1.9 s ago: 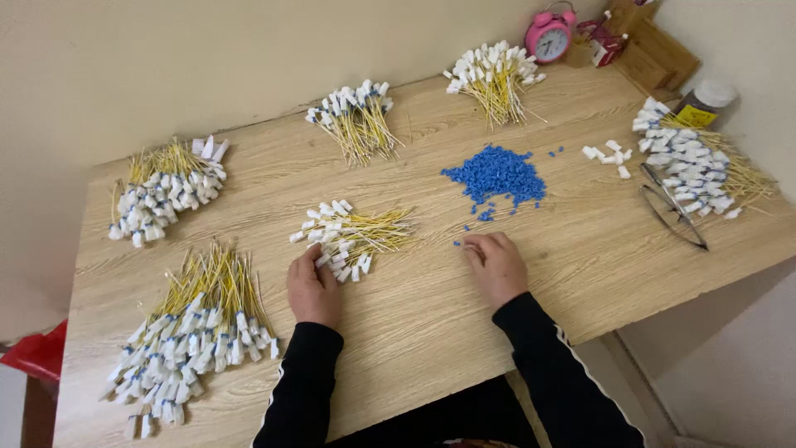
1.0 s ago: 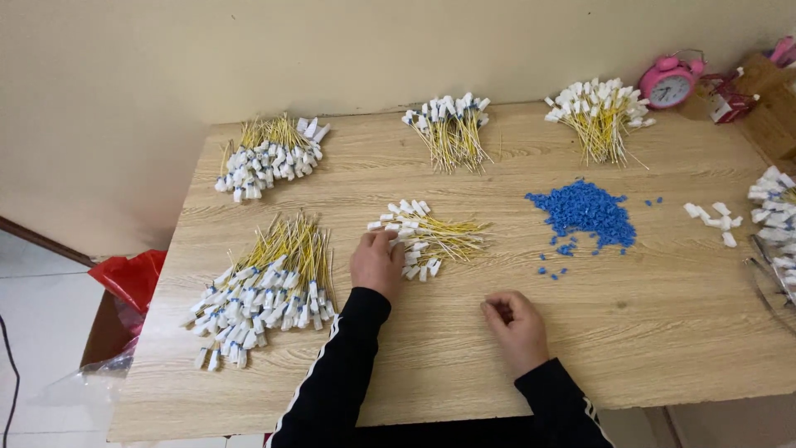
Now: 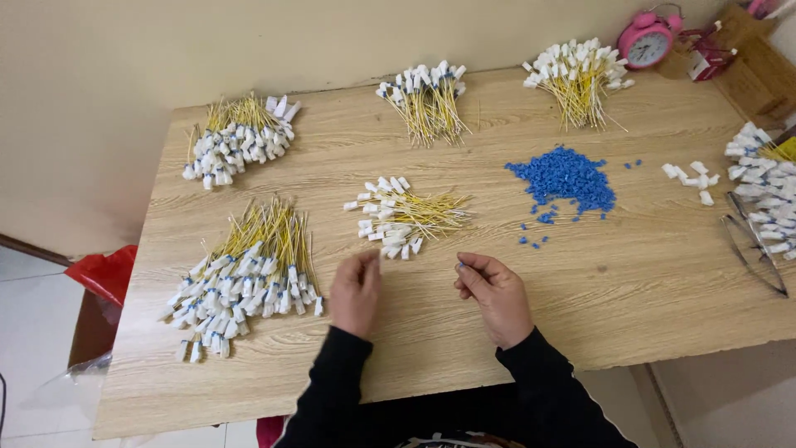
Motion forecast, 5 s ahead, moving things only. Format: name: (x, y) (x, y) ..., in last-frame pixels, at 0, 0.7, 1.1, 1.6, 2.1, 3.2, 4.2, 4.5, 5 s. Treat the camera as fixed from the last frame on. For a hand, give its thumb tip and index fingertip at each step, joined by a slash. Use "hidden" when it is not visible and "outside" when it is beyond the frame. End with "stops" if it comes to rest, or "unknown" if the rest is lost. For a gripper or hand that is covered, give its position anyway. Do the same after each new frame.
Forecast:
yellow wire with white connector: (388, 246) (452, 266) (455, 264) (454, 270) (449, 293) stops
yellow wire with white connector: hidden (439, 236) (439, 236) (439, 236) (439, 236) (420, 264) (444, 268) (448, 267) (451, 264)
small blue plastic clip: (460, 265) (438, 280) (438, 281) (434, 285) hidden (424, 312) stops
left hand: (376, 264)/(378, 256) (434, 300)/(430, 284) (432, 295)/(431, 281) (434, 295)/(432, 282) (423, 292)/(417, 282) (405, 288)/(407, 279) (430, 290)/(429, 278) stops
right hand: (461, 271)/(460, 258) (443, 283)/(440, 274) (442, 292)/(435, 273) (441, 303)/(434, 280) (520, 268)/(520, 255) (524, 219)/(528, 221) (440, 275)/(436, 266) (442, 279)/(437, 265) (441, 290)/(435, 268)

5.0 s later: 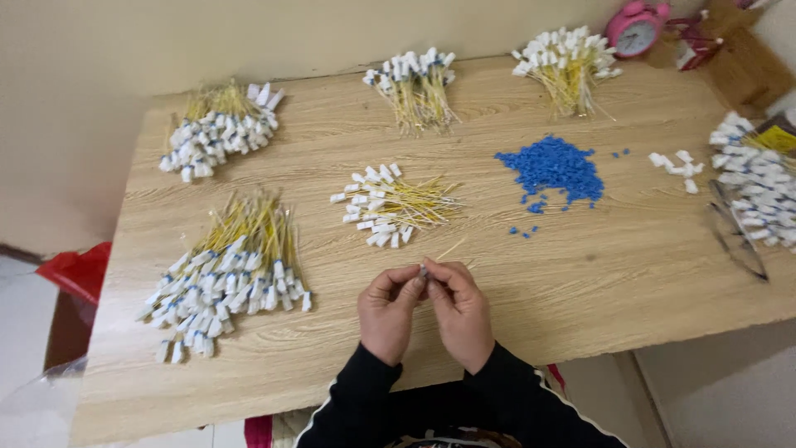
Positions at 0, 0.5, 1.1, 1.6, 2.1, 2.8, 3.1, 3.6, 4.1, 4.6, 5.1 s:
yellow wire with white connector: (440, 255) (429, 269) (427, 279) stops
yellow wire with white connector: hidden hidden hidden hidden (388, 210) (415, 242) (418, 248) (423, 248) (434, 245) (420, 269) (420, 269)
small blue plastic clip: (526, 235) (526, 235) (526, 235) (527, 237) (489, 244) (414, 258) (406, 267) (411, 277) (420, 266) hidden hidden
left hand: (419, 279)/(419, 270) (404, 285)/(408, 278) (348, 217)/(347, 199) (359, 225)/(354, 209) (367, 223)/(366, 213) (396, 260)/(409, 252) (413, 280)/(420, 263) (410, 280)/(418, 261) (411, 272)/(421, 259) (369, 249)/(363, 232) (355, 231)/(349, 220)
right hand: (431, 282)/(424, 259) (524, 242)/(534, 233) (523, 239)/(530, 237) (527, 244)/(530, 235) (532, 240)/(536, 239) (424, 265)/(423, 255) (421, 266)/(419, 257) (424, 279)/(416, 258) (429, 281)/(419, 257) (522, 233)/(535, 225) (530, 229)/(541, 229)

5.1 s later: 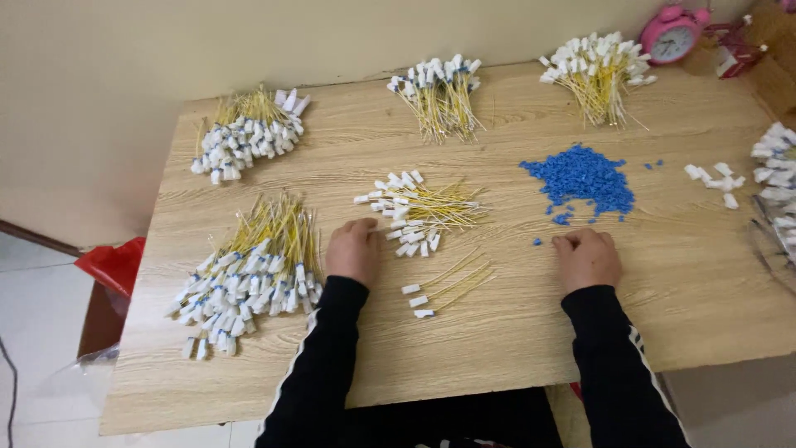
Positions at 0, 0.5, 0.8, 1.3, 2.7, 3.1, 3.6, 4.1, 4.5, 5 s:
yellow wire with white connector: (392, 228) (425, 244) (465, 258) (455, 256) (451, 286) stops
yellow wire with white connector: (388, 197) (388, 197) (388, 197) (388, 197) (388, 197) (388, 197) (381, 196) (411, 228) (479, 260) (481, 260)
small blue plastic clip: (537, 241) (537, 241) (537, 241) (537, 241) (529, 246) (530, 246) (525, 245) (483, 268) (467, 277) (464, 280)
left hand: (379, 236)/(373, 225) (416, 273)/(413, 259) (447, 285)/(444, 272) (449, 284)/(445, 270) (418, 289)/(425, 280) (379, 237)/(378, 223) (362, 210)/(359, 204) (399, 254)/(391, 236) (464, 296)/(458, 275) (462, 296)/(461, 273)
right hand: (557, 239)/(569, 240) (500, 272)/(505, 265) (454, 275)/(456, 267) (456, 283)/(451, 266) (530, 256)/(537, 247) (527, 250)/(539, 251) (519, 263)/(521, 252) (486, 274)/(483, 261) (467, 283)/(468, 271) (469, 285)/(465, 274)

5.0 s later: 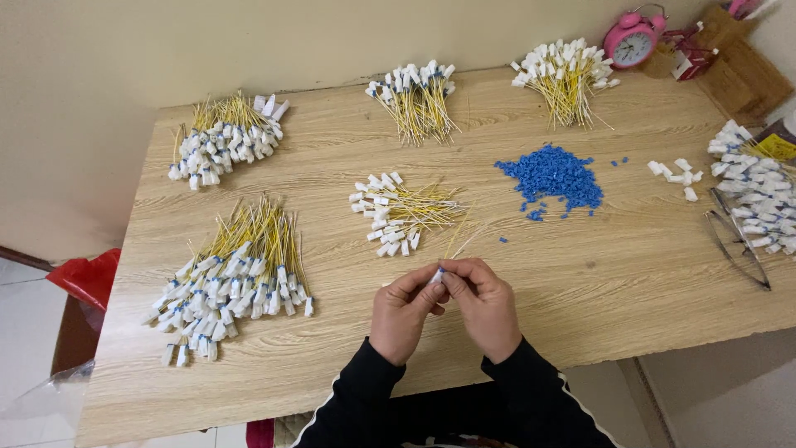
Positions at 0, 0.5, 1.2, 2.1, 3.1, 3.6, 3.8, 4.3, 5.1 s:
yellow wire with white connector: (458, 251) (455, 254) (428, 272) (428, 275) (428, 275) hidden hidden hidden hidden
yellow wire with white connector: hidden hidden hidden (378, 197) (383, 201) (446, 237) (453, 235) (438, 237) (433, 240)
small blue plastic clip: (504, 240) (504, 240) (502, 240) (516, 237) (473, 238) (441, 245) (437, 250) (428, 252) (428, 255)
left hand: (441, 286)/(439, 265) (433, 281)/(433, 266) (406, 289)/(406, 271) (357, 206)/(356, 195) (359, 221)/(362, 210) (436, 271)/(427, 265) (436, 273)/(428, 265) (425, 262)/(419, 258) (423, 260)/(417, 258)
right hand: (447, 274)/(443, 265) (444, 282)/(433, 266) (497, 243)/(507, 241) (515, 243)/(518, 240) (471, 249)/(474, 240) (441, 251)/(444, 243) (440, 256)/(444, 247) (437, 262)/(429, 242) (432, 266)/(427, 247)

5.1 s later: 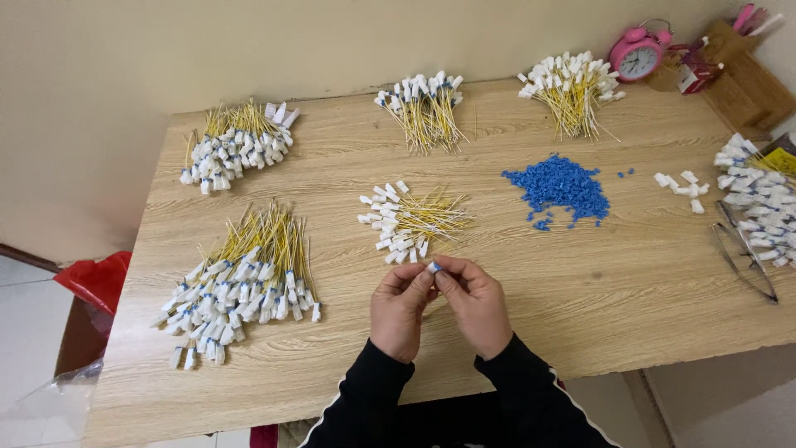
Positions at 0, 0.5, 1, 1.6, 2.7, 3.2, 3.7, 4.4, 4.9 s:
yellow wire with white connector: (442, 250) (443, 252) (448, 257) (447, 255) (454, 251) (437, 277) stops
left hand: (432, 270)/(425, 267) (431, 274)/(425, 270) (440, 278)/(436, 268) (437, 274)/(434, 267) (436, 276)/(432, 270) (406, 285)/(408, 274) (399, 273)/(402, 265) (387, 258)/(387, 246) (370, 224)/(376, 215)
right hand: (440, 276)/(435, 257) (440, 275)/(436, 261) (449, 271)/(444, 266) (452, 266)/(454, 263) (445, 284)/(439, 264) (551, 239)/(551, 227) (543, 243)/(540, 229) (529, 244)/(534, 242) (510, 265)/(514, 263)

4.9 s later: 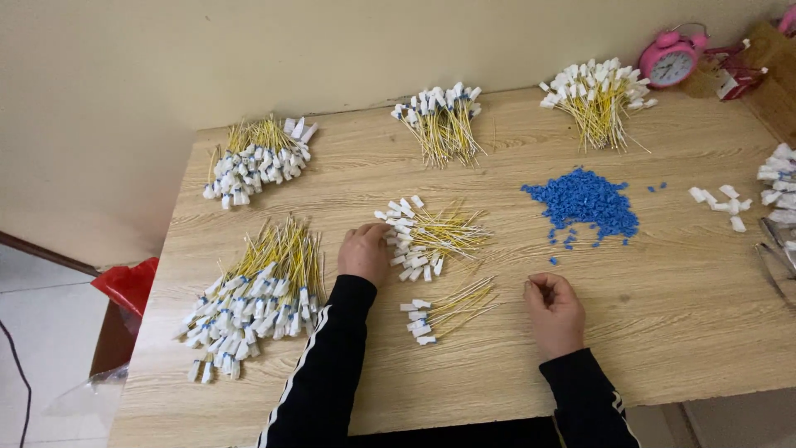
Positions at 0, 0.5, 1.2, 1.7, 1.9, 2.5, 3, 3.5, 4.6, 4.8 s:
yellow wire with white connector: (405, 225) (404, 225) (477, 252) (471, 262) (477, 265) (474, 266) (451, 296) stops
small blue plastic clip: hidden (511, 276) (444, 294) (446, 289) (448, 291) (445, 293) hidden hidden hidden hidden
small blue plastic clip: (552, 261) (552, 261) (552, 261) (552, 261) (552, 261) (552, 261) (552, 261) hidden (528, 269) (526, 269)
left hand: (385, 240)/(391, 230) (388, 258)/(386, 245) (442, 303)/(448, 285) (440, 298)/(448, 282) (442, 299)/(449, 282) (446, 299)/(451, 286) (424, 306)/(423, 293) (412, 247)/(406, 231) (409, 238)/(413, 228) (414, 239)/(413, 229)
right hand: (530, 285)/(534, 282) (512, 284)/(516, 276) (449, 293)/(450, 286) (452, 303)/(446, 285) (453, 307)/(448, 290) (452, 310)/(445, 293) (558, 268)/(567, 262) (554, 266)/(561, 264) (536, 270)/(527, 263) (535, 269)/(526, 262)

